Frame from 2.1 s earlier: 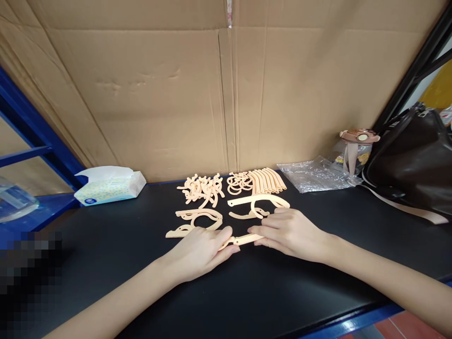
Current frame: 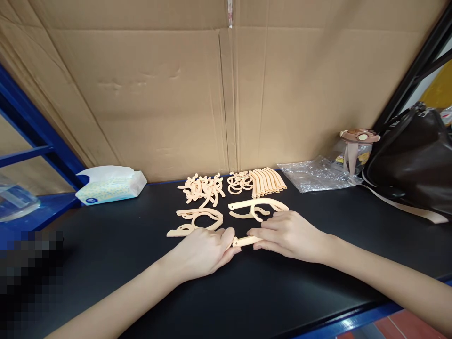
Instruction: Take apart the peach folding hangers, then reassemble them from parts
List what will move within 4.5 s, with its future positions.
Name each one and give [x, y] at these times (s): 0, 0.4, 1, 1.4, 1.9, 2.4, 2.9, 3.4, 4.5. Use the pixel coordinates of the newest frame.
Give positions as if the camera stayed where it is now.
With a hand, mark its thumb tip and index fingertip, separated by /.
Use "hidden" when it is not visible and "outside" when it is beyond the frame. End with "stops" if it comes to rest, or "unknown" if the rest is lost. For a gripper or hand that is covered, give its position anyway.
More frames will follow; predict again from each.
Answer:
left hand: [237, 244]/[224, 250] [235, 244]/[223, 247] [235, 249]/[223, 247] [235, 251]/[222, 251] [235, 251]/[223, 252] [239, 255]/[224, 252] [241, 255]/[227, 256] [241, 255]/[226, 255] [229, 254]/[229, 256]
right hand: [257, 246]/[249, 234] [256, 246]/[251, 238] [257, 249]/[254, 246] [255, 251]/[253, 246] [255, 251]/[258, 248] [255, 252]/[254, 246] [255, 252]/[252, 236] [258, 225]/[258, 222] [259, 212]/[260, 203]

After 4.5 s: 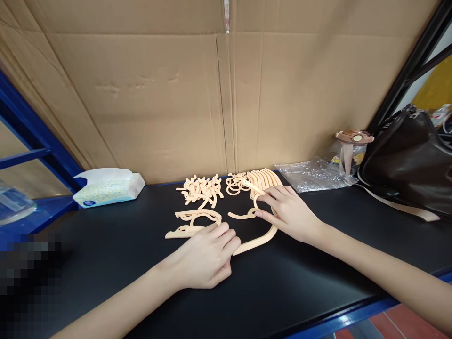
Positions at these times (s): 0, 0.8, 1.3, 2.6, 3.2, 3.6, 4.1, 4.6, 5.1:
peach folding hanger body with hook: [261, 218] [260, 216] [262, 220] [255, 224] [253, 235] [254, 237] [250, 242] [250, 244] [243, 244]
small peach hanger end piece: hidden [236, 213] [244, 227] hidden hidden hidden [240, 225] [245, 224] [245, 223]
left hand: [227, 254]/[228, 257] [218, 234]/[236, 236] [238, 253]/[239, 249] [232, 239]/[239, 230] [234, 237]/[238, 236] [237, 244]/[245, 238] [237, 248]/[245, 241] [238, 248]/[249, 238] [234, 244]/[244, 240]
right hand: [257, 213]/[258, 204] [267, 204]/[261, 207] [268, 205]/[258, 204] [261, 219]/[250, 218] [258, 235]/[247, 234] [257, 238]/[249, 235] [255, 222]/[244, 220] [256, 221]/[248, 210] [258, 232]/[259, 221]

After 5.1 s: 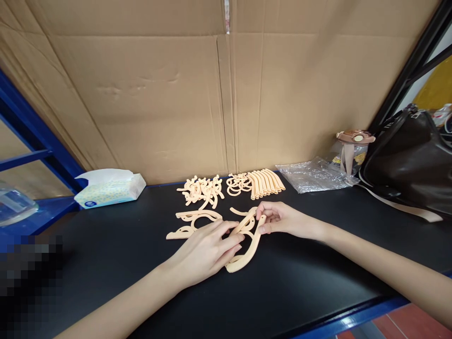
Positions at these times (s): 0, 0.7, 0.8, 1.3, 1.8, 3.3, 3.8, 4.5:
peach folding hanger body with hook: [244, 245] [234, 231] [234, 231] [232, 226] [230, 222] [237, 234] stops
small peach hanger end piece: [246, 224] [237, 213] [237, 213] [232, 204] [227, 200] [247, 224] stops
small peach hanger end piece: [244, 213] [244, 213] [244, 213] [244, 213] [244, 213] [277, 217] [273, 216] [270, 217]
left hand: [235, 245]/[245, 241] [236, 240]/[237, 226] [236, 240]/[237, 226] [232, 233]/[233, 215] [232, 233]/[229, 211] [230, 241]/[246, 235] [231, 242]/[245, 232] [234, 249]/[233, 255]
right hand: [259, 232]/[260, 222] [257, 238]/[257, 235] [257, 239]/[258, 235] [258, 247]/[255, 242] [257, 223]/[255, 224] [281, 213]/[276, 217] [279, 224]/[277, 225] [274, 220]/[275, 221]

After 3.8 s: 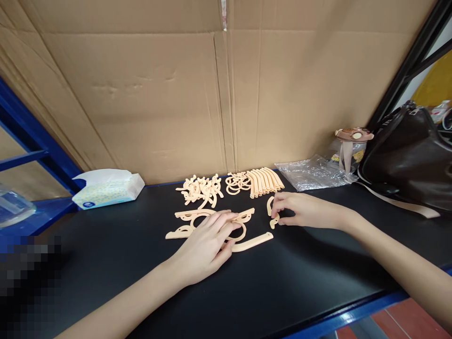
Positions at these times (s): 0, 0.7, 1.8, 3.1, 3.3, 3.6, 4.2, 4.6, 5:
small peach hanger end piece: [273, 214] [269, 215] [266, 215] [267, 216] [267, 217] [267, 220] [268, 224] stops
left hand: [231, 241]/[244, 230] [234, 248]/[233, 253] [233, 239]/[235, 240] [234, 237]/[236, 238] [235, 238]/[236, 239] [235, 239]/[236, 240] [236, 239]/[237, 239] [237, 241]/[238, 242] [236, 242]/[237, 243]
right hand: [279, 222]/[276, 223] [273, 218]/[275, 219] [264, 218]/[273, 229] [260, 224]/[280, 226] [260, 225]/[279, 228] [259, 226]/[278, 230] [262, 228]/[275, 231] stops

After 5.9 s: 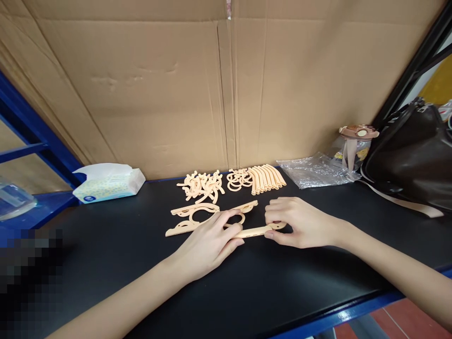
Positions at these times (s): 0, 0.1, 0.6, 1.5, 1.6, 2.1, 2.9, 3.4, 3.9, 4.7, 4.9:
peach folding hanger body with hook: [239, 222] [239, 222] [238, 224] [246, 239] [246, 239] [249, 242] [253, 260] [254, 263] [243, 239] [247, 234] [252, 232]
small peach hanger end piece: [245, 209] [244, 207] [239, 204] [247, 213] [247, 213] [249, 217] [237, 231] [235, 232] [222, 222] [237, 212] [254, 219]
small peach hanger end piece: [278, 225] [278, 224] [281, 219] [272, 230] [272, 230] [272, 232] [273, 236] [273, 248] [271, 243] [268, 229] [266, 230]
left hand: [240, 239]/[241, 234] [240, 240]/[243, 229] [243, 246]/[247, 224] [236, 235]/[247, 231] [237, 236]/[247, 230] [237, 237]/[249, 232] [233, 243]/[238, 226] [238, 243]/[241, 232] [222, 225]/[229, 214] [225, 222]/[231, 221] [230, 227]/[236, 231]
right hand: [268, 234]/[283, 233] [273, 234]/[282, 234] [282, 223]/[287, 235] [266, 252]/[259, 245] [266, 252]/[259, 244] [265, 251]/[252, 240] [269, 266]/[268, 238] [289, 289]/[272, 255] [283, 259]/[272, 248] [267, 247]/[259, 230] [266, 249]/[261, 234]

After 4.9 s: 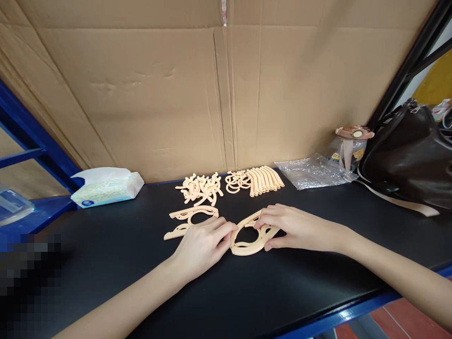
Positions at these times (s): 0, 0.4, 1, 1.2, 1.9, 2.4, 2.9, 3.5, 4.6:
peach folding hanger body with hook: [250, 234] [250, 234] [251, 235] [252, 239] [257, 237] [250, 232] [245, 222] [242, 228] [240, 221]
small peach hanger end piece: [252, 221] [252, 220] [247, 218] [248, 220] [237, 234] [235, 239] [232, 230] [232, 238] [230, 230]
small peach hanger end piece: [264, 233] [264, 233] [262, 234] [262, 233] [247, 223] [238, 223] [231, 215] hidden hidden
left hand: [228, 230]/[234, 234] [232, 232]/[238, 231] [232, 236]/[241, 237] [233, 237]/[244, 238] [241, 247]/[244, 218] [240, 248]/[240, 215] [237, 239]/[235, 203] [241, 247]/[241, 209] [234, 237]/[237, 203]
right hand: [265, 252]/[259, 236] [265, 249]/[267, 239] [268, 243]/[266, 237] [270, 235]/[266, 236] [270, 263]/[250, 225] [269, 255]/[247, 215] [262, 220]/[271, 225] [260, 223]/[266, 227] [266, 203]/[265, 224]

